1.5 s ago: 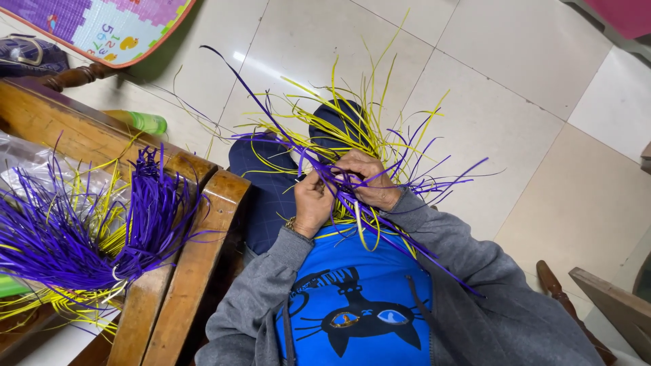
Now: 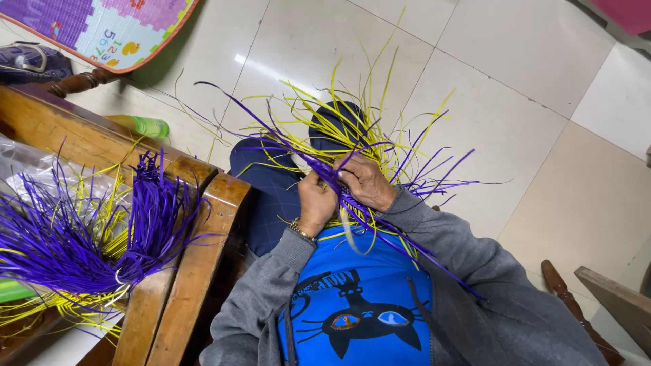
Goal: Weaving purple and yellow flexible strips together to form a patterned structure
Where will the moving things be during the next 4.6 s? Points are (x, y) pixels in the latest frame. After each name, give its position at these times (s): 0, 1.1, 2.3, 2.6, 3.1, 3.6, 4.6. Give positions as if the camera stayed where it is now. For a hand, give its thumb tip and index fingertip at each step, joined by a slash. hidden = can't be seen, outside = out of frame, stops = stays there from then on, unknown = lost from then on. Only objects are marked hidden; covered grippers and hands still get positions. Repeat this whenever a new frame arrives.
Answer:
left hand: (336, 174)/(335, 179) (333, 174)/(335, 181) (334, 177)/(336, 183) (333, 180)/(337, 184) (337, 181)/(339, 182) (340, 178)/(338, 186) (342, 174)/(349, 176)
right hand: (340, 171)/(332, 168) (346, 182)/(338, 189) (341, 177)/(335, 178) (343, 162)/(336, 163) (341, 171)/(338, 166) (354, 198)/(337, 181) (410, 181)/(401, 187)

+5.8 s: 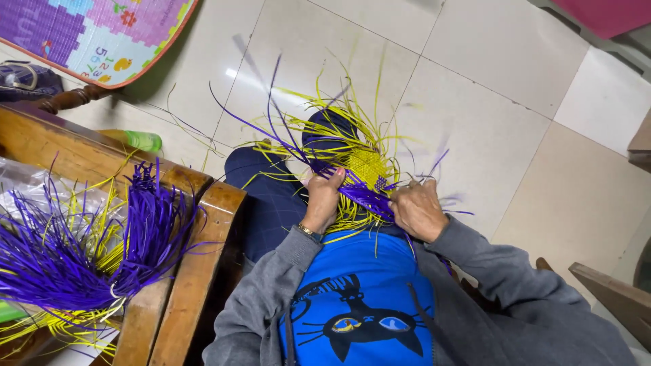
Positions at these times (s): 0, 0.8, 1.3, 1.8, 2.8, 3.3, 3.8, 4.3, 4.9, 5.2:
purple and yellow woven piece: (361, 178) (348, 173) (350, 175) (352, 178) (355, 173) (350, 179) (349, 179) stops
left hand: (343, 165)/(347, 175) (335, 172)/(331, 175) (337, 169)/(335, 174) (338, 168)/(336, 172) (342, 171)/(331, 169) (336, 181)/(331, 180) (326, 172)/(328, 179) (345, 167)/(332, 171) (258, 255)/(252, 259) (325, 192)/(312, 192)
right hand: (394, 204)/(399, 208) (343, 177)/(338, 168) (365, 144)/(356, 149) (348, 174)/(336, 172) (318, 218)/(313, 220) (338, 163)/(338, 162) (339, 162)/(342, 161) (341, 161)/(341, 159) (337, 166)/(339, 166) (337, 164)/(339, 164)

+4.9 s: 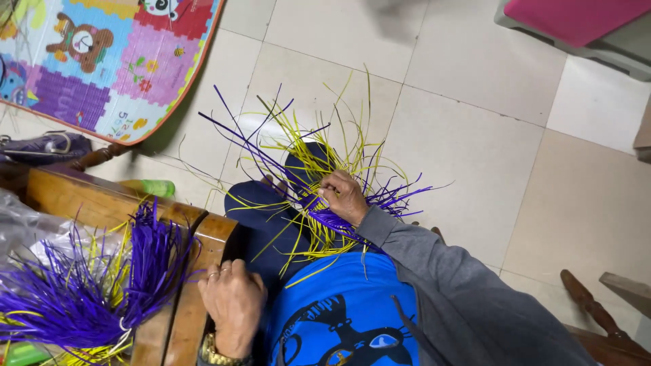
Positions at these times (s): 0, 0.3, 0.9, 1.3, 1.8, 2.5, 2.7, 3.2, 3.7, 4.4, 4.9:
left hand: (247, 272)/(242, 275) (312, 213)/(301, 214) (315, 201)/(308, 215) (315, 199)/(320, 200) (316, 205)/(320, 213) (310, 201)/(314, 199) (311, 202)/(315, 201) (314, 200)/(313, 206) (317, 199)/(316, 200) (315, 206)/(314, 213) (315, 201)/(315, 205)
right hand: (323, 189)/(325, 189) (323, 187)/(325, 187) (330, 200)/(341, 201) (331, 207)/(340, 212) (351, 155)/(336, 184) (311, 198)/(311, 194) (313, 202)/(311, 200) (312, 192)/(313, 191) (316, 193)/(315, 192) (308, 194)/(306, 198) (313, 194)/(318, 194)

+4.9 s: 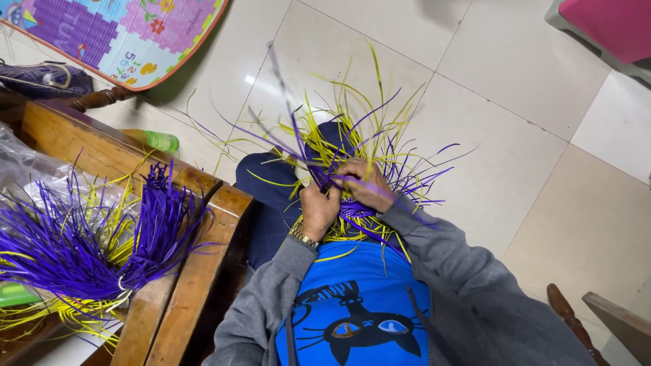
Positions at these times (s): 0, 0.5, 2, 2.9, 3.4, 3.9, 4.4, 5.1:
right hand: (335, 178)/(339, 179) (348, 194)/(333, 203) (344, 192)/(346, 197) (346, 191)/(345, 197) (422, 268)/(408, 269) (332, 191)/(339, 180) (342, 180)/(345, 166) (334, 186)/(324, 180)

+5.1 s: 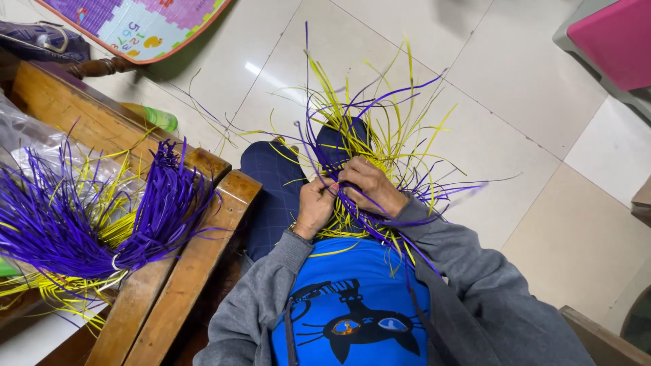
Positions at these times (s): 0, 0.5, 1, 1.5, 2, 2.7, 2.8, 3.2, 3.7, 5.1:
right hand: (344, 184)/(335, 177) (341, 190)/(340, 190) (339, 183)/(337, 179) (343, 188)/(335, 183) (349, 174)/(340, 175) (341, 188)/(335, 189) (342, 185)/(339, 186) (342, 183)/(339, 182) stops

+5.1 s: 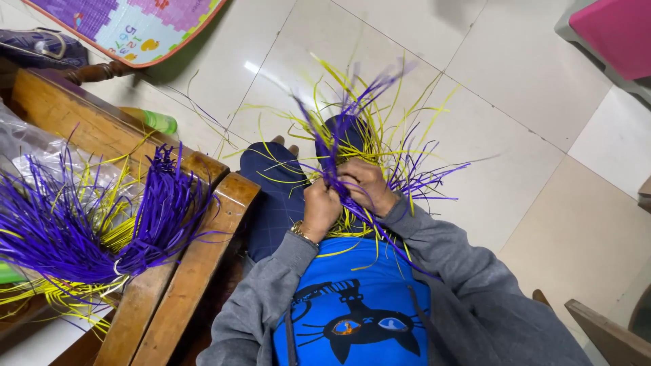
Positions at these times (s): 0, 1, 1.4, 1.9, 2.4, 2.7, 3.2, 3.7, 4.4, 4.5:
left hand: (332, 187)/(338, 189) (349, 178)/(343, 182) (348, 182)/(344, 177) (343, 180)/(343, 182) (342, 188)/(345, 183) (339, 180)/(341, 163) (351, 181)/(342, 179) (347, 189)/(344, 186) (349, 178)/(342, 184) (348, 176)/(337, 183)
right hand: (338, 175)/(335, 178) (353, 189)/(351, 177) (351, 178)/(346, 173) (350, 174)/(342, 171) (350, 167)/(347, 173) (349, 171)/(351, 175) (316, 244)/(316, 243) (352, 192)/(352, 171) (358, 175)/(359, 175) (356, 175)/(357, 174)

